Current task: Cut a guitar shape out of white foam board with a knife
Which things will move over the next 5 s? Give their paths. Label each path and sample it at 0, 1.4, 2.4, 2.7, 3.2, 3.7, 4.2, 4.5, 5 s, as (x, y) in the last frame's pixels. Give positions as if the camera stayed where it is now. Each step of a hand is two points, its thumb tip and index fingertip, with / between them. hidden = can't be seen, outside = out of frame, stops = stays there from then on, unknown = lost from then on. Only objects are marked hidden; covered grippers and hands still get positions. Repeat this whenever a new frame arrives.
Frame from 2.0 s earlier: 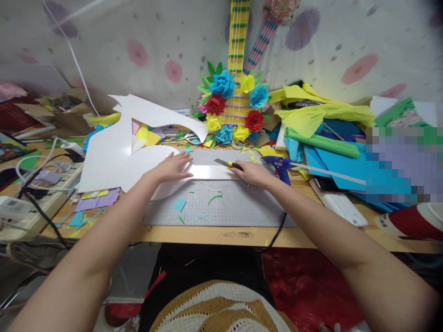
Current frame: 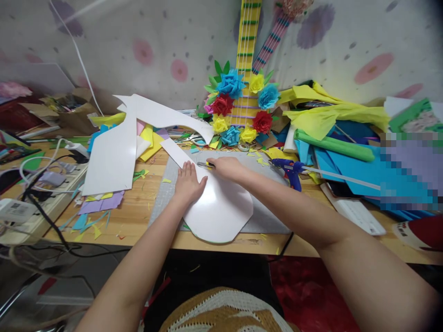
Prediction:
yellow and black utility knife: (211, 165) (215, 166) (214, 166) (216, 167) (219, 166) (220, 166) (223, 165) stops
right hand: (212, 168)/(208, 162) (219, 168)/(212, 165) (216, 168)/(210, 162) (219, 168)/(212, 164) (222, 167)/(214, 162) (223, 167)/(214, 162) (226, 166)/(216, 162) stops

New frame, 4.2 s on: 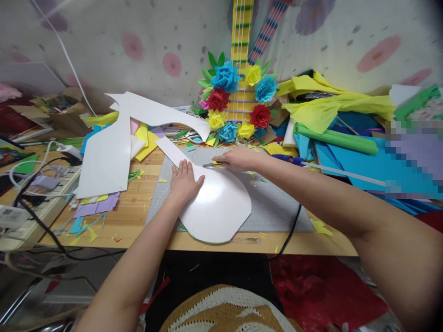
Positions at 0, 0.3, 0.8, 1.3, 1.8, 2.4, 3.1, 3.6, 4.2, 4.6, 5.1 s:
yellow and black utility knife: (220, 163) (220, 163) (221, 163) (223, 163) (229, 164) (232, 163) hidden hidden hidden hidden (236, 165)
right hand: (223, 165)/(213, 160) (224, 165)/(214, 160) (226, 164)/(216, 159) (228, 164)/(218, 159) (233, 166)/(223, 160) (233, 164)/(227, 154) (207, 170)/(207, 171) (208, 162)/(210, 163) (205, 170)/(203, 171) (209, 162)/(205, 162) (231, 170)/(236, 159)

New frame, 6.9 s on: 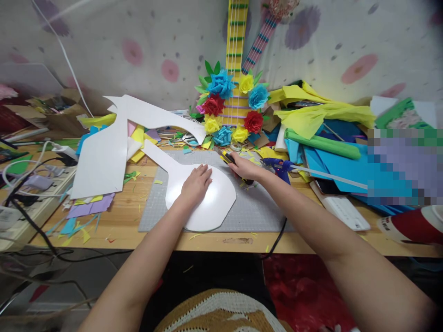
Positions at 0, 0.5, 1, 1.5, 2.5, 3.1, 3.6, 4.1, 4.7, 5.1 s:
yellow and black utility knife: (233, 164) (219, 165) (216, 159) (218, 160) (223, 163) (224, 165) (225, 163) (223, 166) (225, 165) (227, 166)
right hand: (228, 165)/(227, 159) (223, 169)/(217, 162) (218, 164)/(212, 160) (221, 164)/(212, 159) (225, 167)/(218, 162) (226, 167)/(220, 161) (226, 166)/(221, 160) (224, 168)/(219, 163) (227, 169)/(221, 163) (229, 169)/(222, 163)

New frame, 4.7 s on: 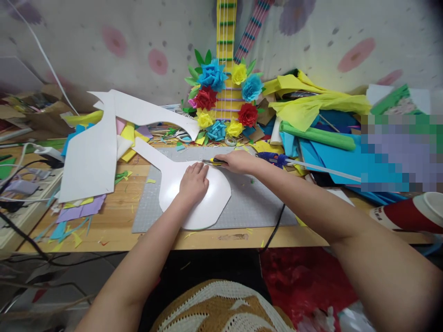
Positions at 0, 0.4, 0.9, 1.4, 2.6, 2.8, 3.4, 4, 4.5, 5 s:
white guitar-shaped foam board: (188, 186) (187, 187) (188, 187) (187, 187) (181, 189) (181, 188) (176, 190) (181, 175) (186, 184) (186, 191)
yellow and black utility knife: (219, 161) (220, 162) (222, 165) (231, 168) (230, 165) (229, 168) (247, 173) stops
left hand: (204, 177)/(207, 166) (204, 177)/(207, 167) (204, 177)/(208, 166) (204, 178)/(207, 167) (154, 170)/(154, 156) (150, 172)/(150, 163) (158, 177)/(157, 168) (167, 155)/(169, 142) (173, 157)/(178, 150) (178, 167)/(183, 163)
right hand: (221, 165)/(215, 159) (223, 165)/(216, 159) (224, 167)/(219, 161) (233, 172)/(227, 165) (231, 170)/(234, 161) (228, 170)/(233, 161) (208, 183)/(209, 169) (202, 141)/(208, 146) (196, 149)/(200, 151) (199, 144)/(203, 148)

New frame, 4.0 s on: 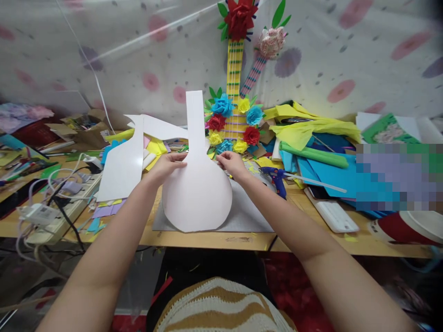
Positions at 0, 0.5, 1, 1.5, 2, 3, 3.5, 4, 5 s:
white guitar-shaped foam board: (197, 182) (201, 189) (200, 196) (197, 202) (198, 202) (192, 159) (194, 156) (199, 192) (192, 185)
yellow and black utility knife: (252, 181) (252, 181) (252, 181) (252, 181) (252, 181) (252, 181) hidden hidden (239, 169)
left hand: (189, 165)/(189, 155) (193, 167)/(196, 162) (196, 175)/(198, 172) (190, 184)/(190, 180) (192, 178)/(191, 178) (177, 148)/(176, 148) (168, 148)/(159, 132) (212, 168)/(208, 159) (180, 174)/(172, 168)
right hand: (216, 155)/(220, 160) (210, 161)/(213, 164) (212, 158)/(215, 161) (216, 165)/(217, 165) (208, 170)/(212, 176) (224, 158)/(225, 165) (231, 150)/(227, 154) (214, 157)/(214, 163) (237, 173)/(239, 169)

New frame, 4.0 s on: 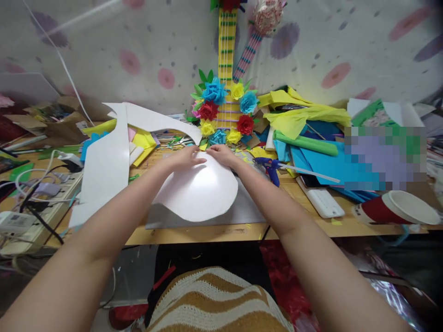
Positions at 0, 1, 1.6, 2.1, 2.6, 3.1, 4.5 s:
white guitar-shaped foam board: (192, 187) (184, 179) (190, 186) (193, 197) stops
yellow and black utility knife: hidden (233, 162) (223, 163) (206, 159) (204, 159) (206, 160) (211, 161)
left hand: (204, 162)/(200, 152) (171, 168)/(162, 162) (200, 179)/(194, 165) (202, 174)/(200, 165) stops
right hand: (206, 150)/(206, 156) (231, 165)/(233, 161) (222, 161)/(221, 156) (206, 163)/(202, 155) (206, 164)/(202, 158) (207, 163)/(203, 157) (212, 166)/(207, 158)

